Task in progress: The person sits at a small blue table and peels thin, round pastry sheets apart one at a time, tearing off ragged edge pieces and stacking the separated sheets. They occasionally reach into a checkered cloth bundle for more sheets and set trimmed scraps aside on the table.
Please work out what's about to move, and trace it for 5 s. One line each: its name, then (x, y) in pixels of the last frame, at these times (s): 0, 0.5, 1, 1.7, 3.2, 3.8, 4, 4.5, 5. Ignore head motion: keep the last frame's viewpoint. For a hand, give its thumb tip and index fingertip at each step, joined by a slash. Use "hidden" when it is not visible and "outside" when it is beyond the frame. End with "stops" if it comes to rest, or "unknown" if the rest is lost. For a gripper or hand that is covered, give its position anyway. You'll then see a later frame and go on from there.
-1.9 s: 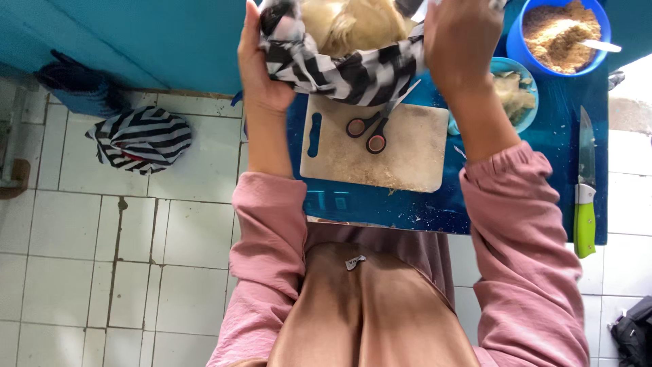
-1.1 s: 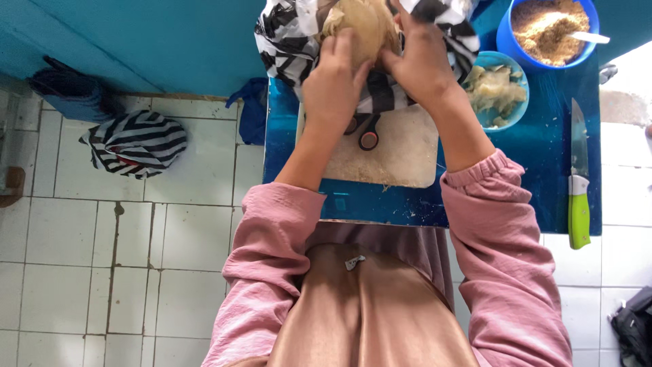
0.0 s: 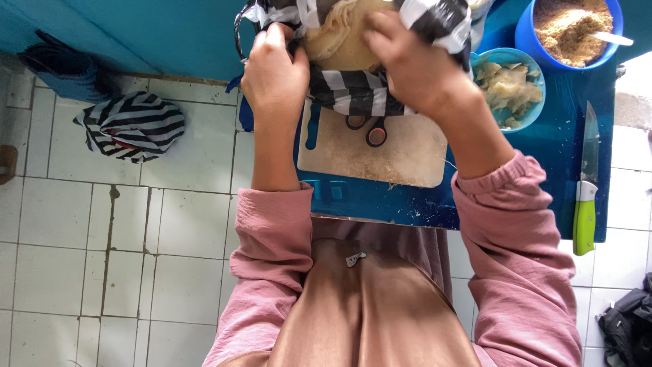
black-and-white striped plastic bag of pastry sheets: (354, 59) (351, 66) (355, 72) (368, 66) (353, 65) (344, 54) (345, 54) (363, 12) (367, 23)
torn folded pastry pieces: hidden (341, 29) (414, 80) (517, 150) (536, 161) stops
stack of round pastry sheets: hidden hidden hidden hidden (340, 21) (505, 67) (587, 89) (564, 235) (545, 218)
left hand: (300, 50)/(286, 32) (284, 38)/(279, 30) (306, 23)/(299, 11) (367, 72)/(357, 16) (323, 34)/(318, 4) (322, 55)/(252, 9) (335, 100)/(276, 28) (348, 31)/outside (338, 85)/(342, 43)
right hand: (394, 57)/(365, 33) (339, 19)/(329, 8) unknown

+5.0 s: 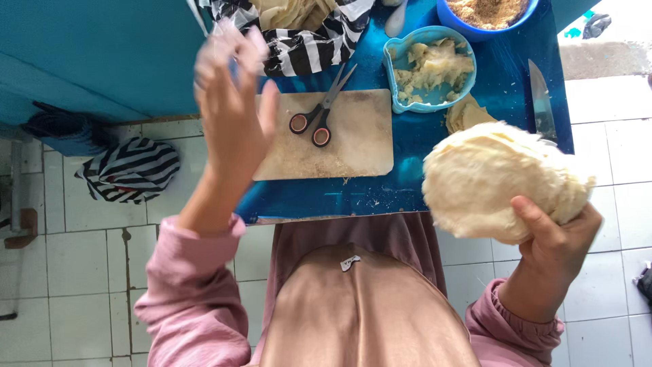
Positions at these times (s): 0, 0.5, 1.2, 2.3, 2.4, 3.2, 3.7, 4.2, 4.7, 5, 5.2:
black-and-white striped plastic bag of pastry sheets: (293, 29) (293, 29) (293, 29) (293, 29) (293, 29) (293, 29) (270, 16) (244, 10) (251, 31) stops
stack of round pastry sheets: (504, 183) (428, 165) (325, 204) (272, 184) (272, 183) (271, 191) (279, 194) (278, 197) (276, 194) (276, 189) (278, 188)
left hand: (277, 95)/(262, 56) (367, 200)/(370, 184) (296, 208)/(318, 186) (248, 191)/(265, 169) (248, 192)/(265, 169) (247, 199)/(264, 173) (252, 205)/(270, 181) (251, 210)/(269, 186) (252, 206)/(269, 180) (252, 200)/(269, 174) (254, 199)/(271, 173)
right hand: (519, 198)/(535, 174) (426, 191)/(428, 170) (432, 133)/(436, 108) (438, 122)/(448, 98) (437, 118)/(445, 91) (451, 48)/(457, 26) (296, 43)/outside (287, 29)/outside (535, 27)/(523, 34) (520, 13)/(509, 16) (524, 7)/(517, 8)

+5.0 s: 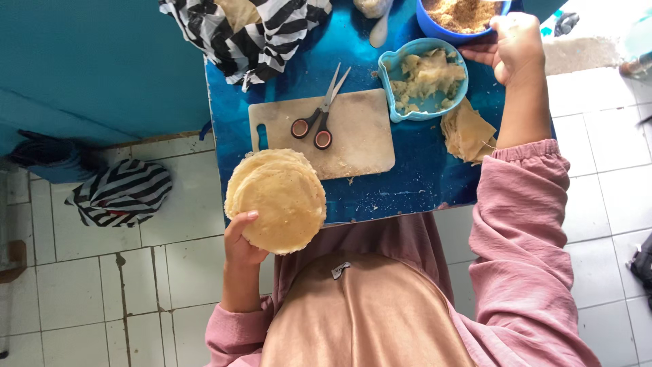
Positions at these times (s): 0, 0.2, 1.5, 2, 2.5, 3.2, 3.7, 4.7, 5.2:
stack of round pastry sheets: (275, 201) (277, 200) (284, 199) (283, 198) (305, 223) (308, 220) (274, 200) (292, 185) (337, 180)
stack of round pastry sheets: hidden hidden hidden hidden hidden hidden hidden (246, 189) (233, 125)
blue bowl of brown crumbs with spoon: (461, 13) (464, 8) (366, 38) (358, 35) stops
beige cutting board: (321, 135) (321, 135) (321, 135) (338, 134) (359, 160) (366, 154) stops
black-handled scissors: (323, 109) (323, 109) (323, 109) (332, 105) (355, 128) (357, 122) stops
left hand: (253, 214)/(267, 187) (254, 213)/(269, 186) (263, 212)/(277, 186) (266, 209)/(279, 185) (290, 233)/(301, 204) (290, 231)/(302, 205) (267, 220)/(261, 189) (247, 208)/(249, 181) (203, 122)/(213, 103)
right hand: (497, 17)/(487, 20) (501, 11)/(494, 12) (412, 12)/(409, 25) (364, 124)/(367, 94) (388, 115)/(396, 103) (418, 99)/(409, 88) (436, 170)/(440, 160) (308, 197)/(297, 169) (366, 172)/(349, 154)

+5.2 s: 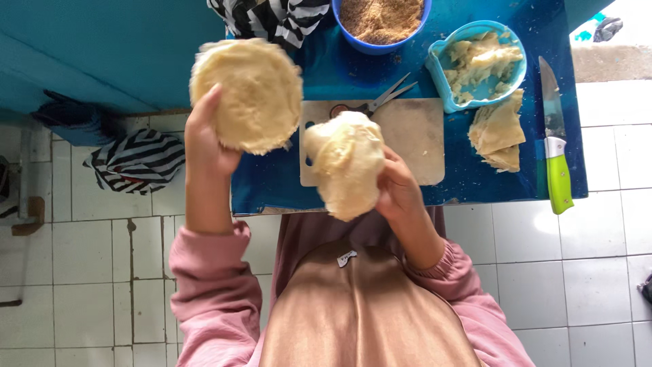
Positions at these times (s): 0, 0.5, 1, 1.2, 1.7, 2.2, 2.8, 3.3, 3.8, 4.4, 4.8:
stack of round pastry sheets: (345, 165) (389, 159) (302, 149) (297, 154) (261, 171) (225, 170) (251, 169) (316, 164) (245, 172) (250, 178) (264, 169)
stack of round pastry sheets: (247, 96) (283, 88) (283, 88) (283, 88) (283, 88) hidden hidden hidden hidden hidden hidden
thin bunch of round pastry sheets: hidden hidden hidden hidden (336, 141) (276, 91) (279, 96) stops
left hand: (218, 92)/(230, 74) (288, 111)/(269, 74) (283, 172)/(299, 150) (280, 172)/(288, 149) (224, 176)/(240, 155) (206, 177)/(212, 154) (228, 177)/(232, 155) (284, 168)/(288, 147) (221, 171)/(225, 152) (227, 173)/(231, 158) (247, 175)/(248, 157)
right hand: (376, 160)/(361, 139) (410, 168)/(403, 154) (312, 183)/(309, 165) (325, 164)/(321, 153) (365, 128)/(351, 111) (277, 130)/(273, 120) (280, 185)/(271, 156) (340, 202)/(354, 153) (463, 13)/(462, 5) outside (458, 0)/outside

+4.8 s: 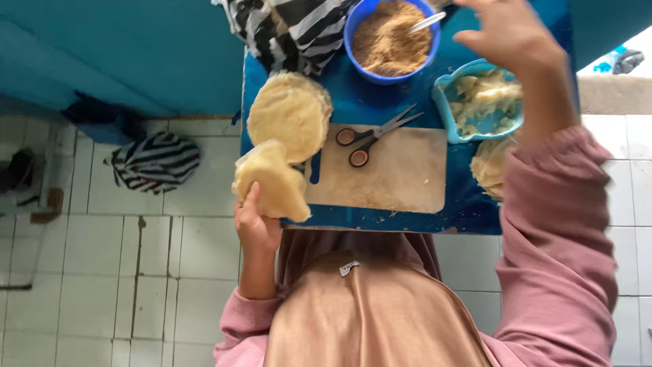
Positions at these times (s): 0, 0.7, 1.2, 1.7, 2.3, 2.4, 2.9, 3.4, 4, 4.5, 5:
stack of round pastry sheets: (270, 183) (373, 183) (390, 181) (365, 185) (357, 217) (354, 208) (319, 193) (311, 202) (302, 206) stops
left hand: (253, 188)/(255, 171) (383, 221)/(365, 176) (351, 196)/(353, 175) (345, 191)/(364, 172) (348, 221)/(353, 204) (337, 211)/(342, 195) (316, 180)/(306, 170) (300, 190)/(302, 178) (288, 203)/(296, 181) (287, 191)/(298, 179) (285, 190)/(297, 178)
right hand: (466, 37)/(468, 6) (394, 174)/(386, 163) (407, 174)/(405, 166) (363, 224)/(353, 207) (367, 218)/(362, 197) (367, 207)/(363, 195) (343, 214)/(330, 204) unknown

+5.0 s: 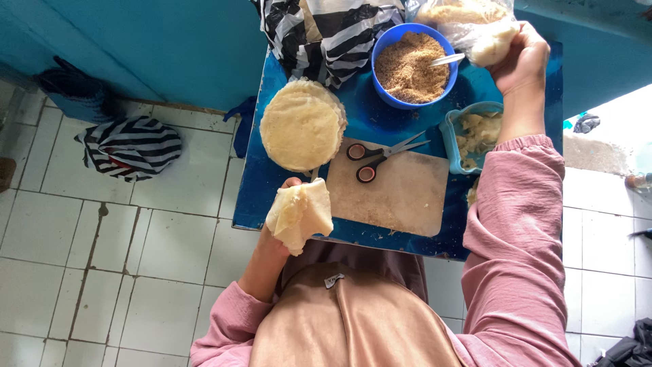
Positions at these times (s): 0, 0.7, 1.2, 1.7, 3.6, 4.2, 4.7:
stack of round pastry sheets: (300, 214) (301, 217) (301, 220) (302, 220) (303, 217) (354, 222) (370, 242)
small clear bag of white dough: (490, 45) (461, 51) (461, 51) (461, 51) (461, 51) hidden hidden
clear bag of brown crumbs: (461, 14) (461, 14) (443, 12) (513, 7) hidden hidden hidden
left hand: (286, 195)/(298, 185) (291, 200)/(299, 187) (294, 206)/(300, 192) (295, 209)/(302, 193) (299, 190)/(306, 186) (329, 204)/(350, 200) (367, 244)/(368, 195)
right hand: (520, 26)/(503, 18) (522, 45)/(515, 38) (448, 9)/(473, 4) (492, 14)/(513, 11) (494, 46)/(493, 46) (371, 218)/(382, 208) (378, 236)/(377, 224)

